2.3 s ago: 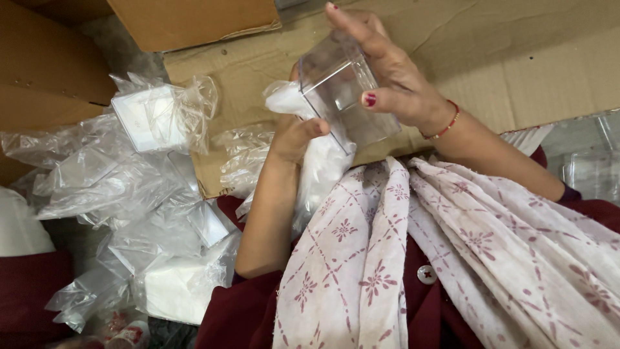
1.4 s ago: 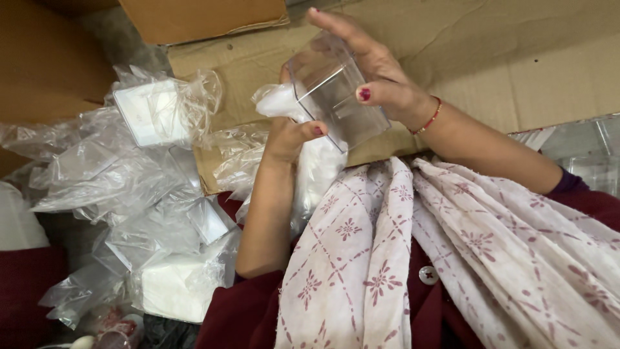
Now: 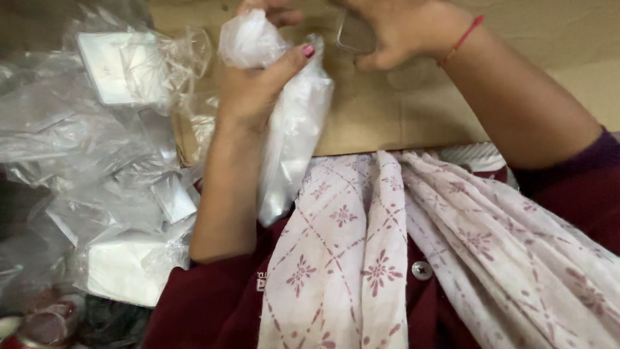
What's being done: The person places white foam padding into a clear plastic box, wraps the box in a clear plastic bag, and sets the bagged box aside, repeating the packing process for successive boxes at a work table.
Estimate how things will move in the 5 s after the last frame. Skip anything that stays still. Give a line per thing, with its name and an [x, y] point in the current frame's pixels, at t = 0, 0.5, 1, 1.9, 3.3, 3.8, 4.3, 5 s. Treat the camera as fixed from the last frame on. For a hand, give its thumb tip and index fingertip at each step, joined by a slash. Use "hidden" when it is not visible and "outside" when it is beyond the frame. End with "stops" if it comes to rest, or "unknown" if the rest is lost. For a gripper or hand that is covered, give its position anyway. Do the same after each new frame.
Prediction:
bundle of plastic bags: [291, 121] [337, 99] [329, 108] [275, 124] [247, 141] [124, 141] [120, 137] [309, 113]
clear plastic box: hidden hidden outside outside [288, 23] outside hidden hidden
clear plastic bag: hidden [380, 46] [383, 34] [357, 97] [304, 23] outside [30, 38] [51, 99]
clear plastic box: hidden hidden hidden hidden hidden hidden outside [363, 28]
left hand: [308, 51]/[282, 6] [329, 15]/outside [339, 20]/outside [300, 23]/[296, 9] [236, 59]/[224, 20] [9, 34]/outside [85, 39]/[1, 28] [324, 16]/outside

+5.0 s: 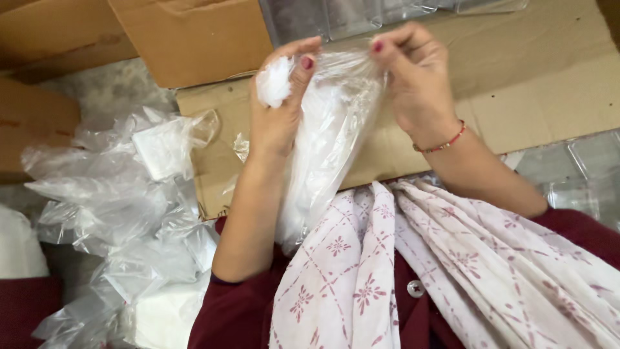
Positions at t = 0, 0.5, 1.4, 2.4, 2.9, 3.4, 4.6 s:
bundle of plastic bags: [315, 150] [321, 157] [317, 171] [311, 231] [301, 206] [270, 229] [217, 194]
clear plastic box: [349, 66] [349, 66] [349, 66] [387, 182] [382, 198] [409, 196] [125, 96]
clear plastic bag: [349, 107] [346, 105] [364, 138] [384, 194] [381, 207] [399, 201] [129, 90]
left hand: [313, 65]/[313, 44] [324, 56]/[322, 58] [314, 84]/[318, 75] [341, 184]/[335, 157] [328, 141]/[329, 140] [325, 180]/[329, 162] [127, 116]/[120, 118]
right hand: [367, 54]/[366, 45] [384, 53]/[378, 55] [416, 61]/[401, 44] [407, 147]/[398, 148] [389, 167]/[363, 160] [423, 152]/[403, 143] unknown

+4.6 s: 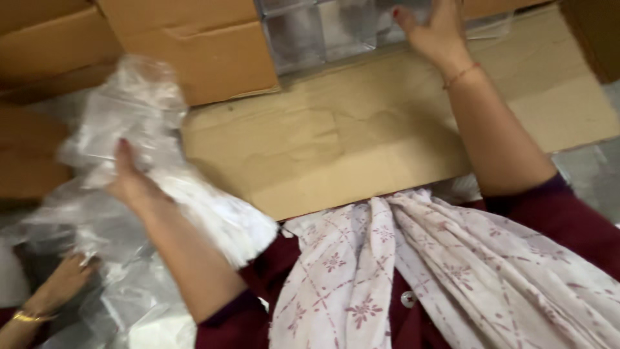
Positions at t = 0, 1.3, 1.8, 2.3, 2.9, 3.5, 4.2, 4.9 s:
bundle of plastic bags: [213, 213] [157, 191] [319, 166] [315, 169] [319, 175] [312, 179] [320, 180] [319, 184]
clear plastic bag: [128, 114] hidden [132, 138] stops
clear plastic box: hidden hidden [340, 55] [310, 88] [323, 118] [318, 121] [338, 119] [342, 121]
clear plastic lid: hidden hidden hidden [377, 129] [391, 89] [401, 83] [390, 88] [381, 103]
left hand: [127, 140]/[119, 141] [138, 118]/[127, 120] [320, 92]/[318, 72] [290, 112]/[317, 73] [310, 144]/[320, 99] [308, 143]/[314, 107] [328, 150]/[336, 95] [335, 153]/[327, 90]

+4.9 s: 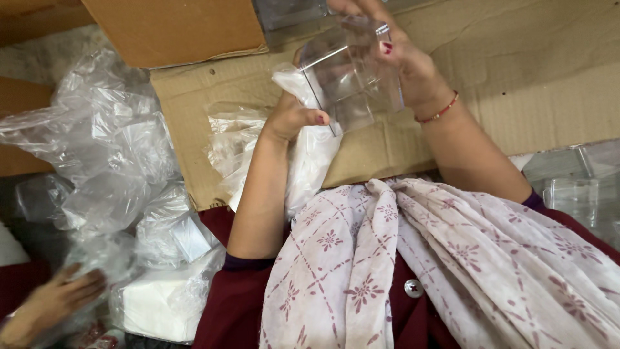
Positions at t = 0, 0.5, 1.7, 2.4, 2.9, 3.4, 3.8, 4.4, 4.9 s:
bundle of plastic bags: [310, 155] [312, 154] [313, 150] [316, 152] [269, 151] [301, 126] [316, 134] [314, 130] [326, 124]
clear plastic box: [337, 85] [339, 84] [336, 83] [346, 83] [334, 56] [360, 42] stops
clear plastic lid: [383, 66] [381, 74] [387, 57] [370, 73] hidden hidden hidden hidden hidden
clear plastic bag: hidden hidden hidden hidden hidden [336, 74] [346, 82] [350, 59] [361, 70]
left hand: [328, 122]/[323, 46] [322, 114]/[316, 54] [322, 110]/[325, 74] [334, 114]/[326, 45] [278, 89]/[233, 25] [277, 32]/[285, 5] [326, 75]/[308, 15] [341, 35]/[329, 2] [346, 18]/[342, 4]
right hand: [379, 54]/outside [385, 77]/[355, 18] [393, 59]/outside [368, 82]/[329, 13] [334, 89]/outside [372, 29]/[375, 16] [382, 29]/[385, 31] [395, 14]/[387, 17] outside/[401, 6]

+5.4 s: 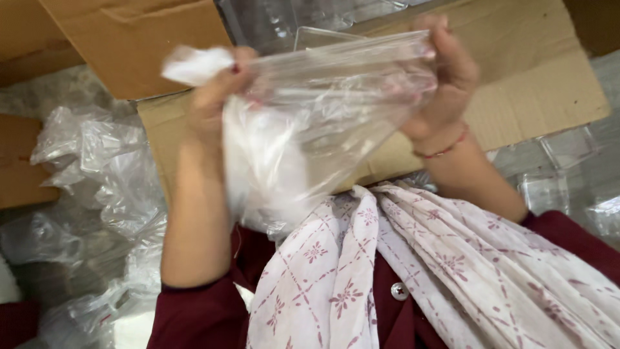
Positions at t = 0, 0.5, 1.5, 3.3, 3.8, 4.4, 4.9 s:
bundle of plastic bags: [266, 155] [280, 168] [302, 168] [261, 159] [305, 154] [308, 152] [299, 170]
clear plastic box: [329, 63] [329, 63] [357, 20] hidden hidden hidden hidden
clear plastic bag: [329, 121] [323, 128] [355, 30] [65, 138] stops
clear plastic box: hidden hidden hidden hidden hidden [331, 62] [293, 105]
left hand: [276, 66]/[276, 59] [295, 57]/[293, 46] [305, 103]/[314, 82] [244, 81]/[235, 54] [309, 82]/[307, 72] [305, 91]/[301, 79] [283, 118]/[292, 93]
right hand: [416, 46]/[409, 51] [382, 53]/[370, 48] [389, 61]/[389, 42] unknown

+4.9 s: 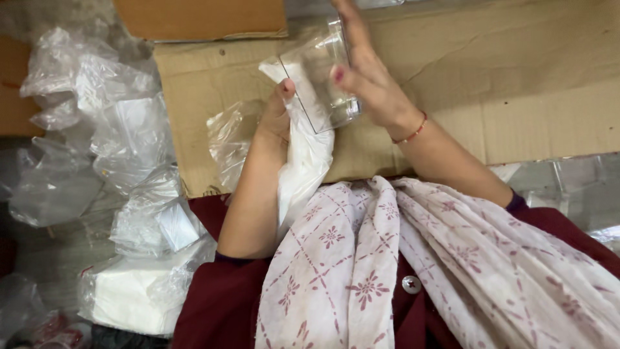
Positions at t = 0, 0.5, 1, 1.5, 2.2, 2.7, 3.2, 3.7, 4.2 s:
bundle of plastic bags: [308, 150] [306, 158] [304, 160] [307, 161] [275, 150] [300, 143] [273, 154] [294, 157] [299, 175]
clear plastic box: [318, 82] [321, 86] [328, 87] [340, 89] [345, 44] [345, 44] [345, 44] [345, 44] [309, 156]
clear plastic lid: [346, 68] [395, 48] [382, 58] [362, 75] hidden hidden hidden hidden hidden
clear plastic bag: hidden hidden hidden hidden hidden [341, 99] [346, 119] [351, 135] [299, 175]
left hand: [303, 94]/[314, 69] [294, 106]/[304, 74] [299, 110]/[307, 78] [318, 118]/[317, 55] [237, 44]/[238, 25] [304, 46]/[296, 26] [279, 72]/[278, 66] [297, 49]/[298, 32] [326, 88]/[333, 67]
right hand: [343, 76]/[344, 12] [401, 47]/[359, 9] [383, 68]/outside [363, 91]/[338, 14] [305, 102]/[302, 10] [381, 42]/[381, 34] [438, 63]/[438, 79] [410, 49]/[396, 38] [356, 137]/[322, 130]

